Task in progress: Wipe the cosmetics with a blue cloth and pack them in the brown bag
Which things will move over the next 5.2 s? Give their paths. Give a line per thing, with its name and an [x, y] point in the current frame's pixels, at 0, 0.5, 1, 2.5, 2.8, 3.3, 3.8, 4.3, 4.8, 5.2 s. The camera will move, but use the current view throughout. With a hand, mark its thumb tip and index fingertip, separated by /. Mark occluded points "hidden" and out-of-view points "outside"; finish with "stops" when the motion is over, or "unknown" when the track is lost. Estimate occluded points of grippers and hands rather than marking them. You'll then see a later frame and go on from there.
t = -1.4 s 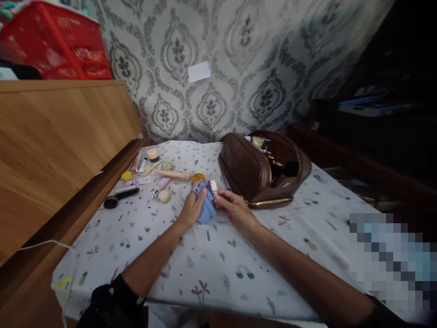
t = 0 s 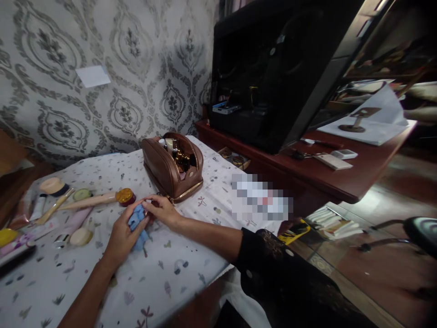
blue cloth: [139, 225] [137, 221] [184, 194] [187, 202] [183, 196] [173, 192] [167, 194] [168, 199] [139, 217] [136, 221]
small pink lip gloss tube: [146, 206] [148, 201] [196, 153] [189, 161] [188, 160] [188, 160] [188, 160] [188, 160] hidden hidden
left hand: [149, 216]/[145, 203] [144, 208]/[142, 200] [187, 195]/[184, 173] [179, 206]/[190, 181] [171, 201]/[186, 174] [164, 193]/[177, 176] [161, 200]/[173, 179] [164, 196]/[171, 179] [140, 211]/[140, 205] [133, 211]/[134, 204]
right hand: [140, 202]/[140, 204] [146, 200]/[141, 197] [201, 141]/[197, 134] [191, 157]/[187, 160] [196, 184]/[188, 179] [196, 194]/[188, 194] [177, 194]/[170, 187] [178, 197]/[169, 186] [164, 214]/[157, 213] [127, 202]/[124, 201]

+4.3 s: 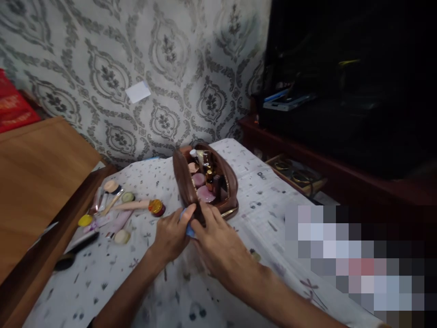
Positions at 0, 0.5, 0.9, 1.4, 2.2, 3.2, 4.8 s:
blue cloth: [188, 228] [163, 234] [161, 235] [160, 235] hidden [101, 245] [131, 247]
pink squeeze tube with silver cap: [119, 223] [119, 223] [119, 223] [119, 223] [119, 223] [112, 229] [141, 235]
left hand: [185, 222]/[194, 205] [164, 229]/[165, 221] [159, 225]/[161, 218] [159, 228]/[160, 220] [139, 222]/[140, 215] [111, 230]/[105, 234] [141, 243]/[140, 227]
right hand: [198, 231]/[190, 215] [181, 248]/[174, 244] [152, 218]/[151, 215] [155, 220]/[158, 217] [157, 220]/[158, 218] [158, 221]/[159, 219] [151, 228]/[153, 218]

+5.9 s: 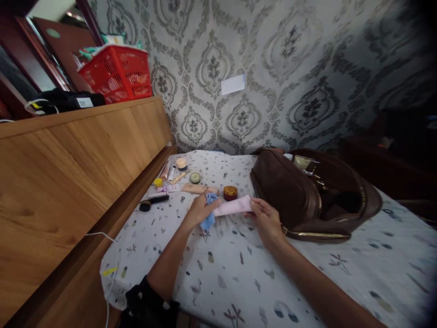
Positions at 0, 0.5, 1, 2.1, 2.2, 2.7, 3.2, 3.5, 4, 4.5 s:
blue cloth: [209, 213] [204, 206] [202, 203] [222, 220] [221, 220] [219, 226] [212, 219] [215, 225] [220, 228] [247, 212]
pink squeeze tube with silver cap: [232, 207] [227, 216] [227, 219] [228, 220] [227, 220] [224, 218] [223, 222] [225, 227] [233, 237] [263, 234]
left hand: [220, 200]/[216, 200] [207, 185]/[205, 193] [203, 184]/[206, 193] [219, 196]/[229, 197] [219, 196]/[226, 201] [213, 194]/[221, 208] [209, 190]/[218, 192] [216, 192]/[221, 200] [221, 195]/[224, 204] [252, 189]/[247, 198]
right hand: [247, 200]/[247, 200] [237, 213]/[236, 210] [233, 221]/[232, 220] [233, 219]/[229, 222] [229, 224]/[226, 222] [221, 237]/[217, 228] [229, 226]/[222, 234] [223, 238]/[220, 232] [238, 258]/[232, 234] [270, 253]/[256, 224]

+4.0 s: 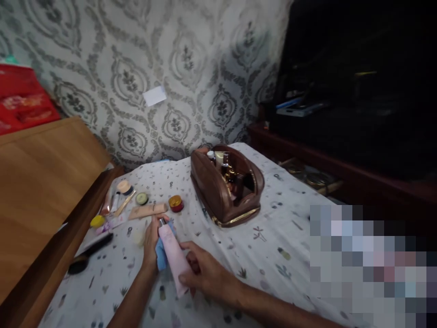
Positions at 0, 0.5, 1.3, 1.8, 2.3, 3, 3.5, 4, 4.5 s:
blue cloth: [162, 252] [184, 221] [193, 215] [179, 216] [173, 237] [165, 234] [171, 227] [174, 235] [163, 236]
pink squeeze tube with silver cap: [174, 257] [201, 238] [201, 237] [199, 236] [200, 232] [193, 221] [191, 212] stops
amber jar with gold lid: [176, 203] [176, 203] [176, 203] [176, 203] [176, 203] [176, 203] [176, 205] [179, 222] [180, 228]
left hand: [155, 216]/[166, 221] [182, 198]/[185, 206] [185, 203]/[187, 208] [187, 204]/[185, 213] [169, 209]/[172, 213] [167, 208]/[169, 200] [179, 209]/[175, 198] [181, 222]/[178, 218] [158, 213]/[165, 216]
right hand: [178, 281]/[175, 252] [202, 260]/[193, 231] [209, 240]/[200, 237] [208, 242]/[200, 236] [203, 241]/[199, 230] [201, 236]/[196, 222] [187, 236]/[181, 220] [183, 238]/[177, 217] [180, 238]/[177, 215]

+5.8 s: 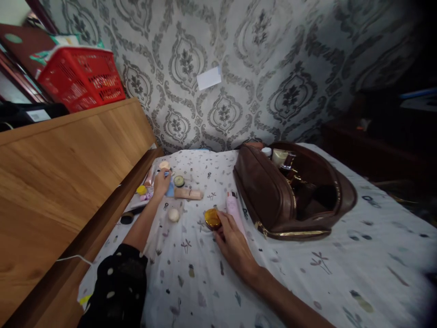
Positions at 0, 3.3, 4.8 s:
blue cloth: [169, 188] [272, 228] [264, 237]
amber jar with gold lid: [212, 219] [213, 203] [213, 203]
beige foundation bottle with dark cap: [165, 168] [246, 273] [255, 230]
left hand: [169, 173]/[171, 172] [276, 221]/[289, 211] [285, 254]/[282, 227]

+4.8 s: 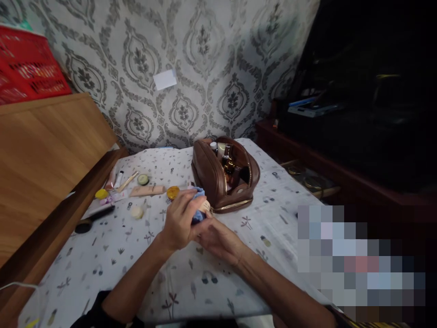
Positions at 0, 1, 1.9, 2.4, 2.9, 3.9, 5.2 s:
blue cloth: [198, 208] [195, 202] [218, 189] [207, 191] [201, 190] stops
beige foundation bottle with dark cap: [204, 209] [250, 161] hidden hidden hidden hidden hidden
left hand: [211, 216]/[209, 198] [227, 209]/[241, 197] [209, 180]/[229, 174] [197, 181]/[218, 176] [191, 183]/[216, 177] [194, 183]/[218, 176] [199, 182]/[219, 175]
right hand: [205, 212]/[191, 209] [246, 169]/[249, 155] [233, 188]/[230, 188] [230, 184]/[229, 185] unknown

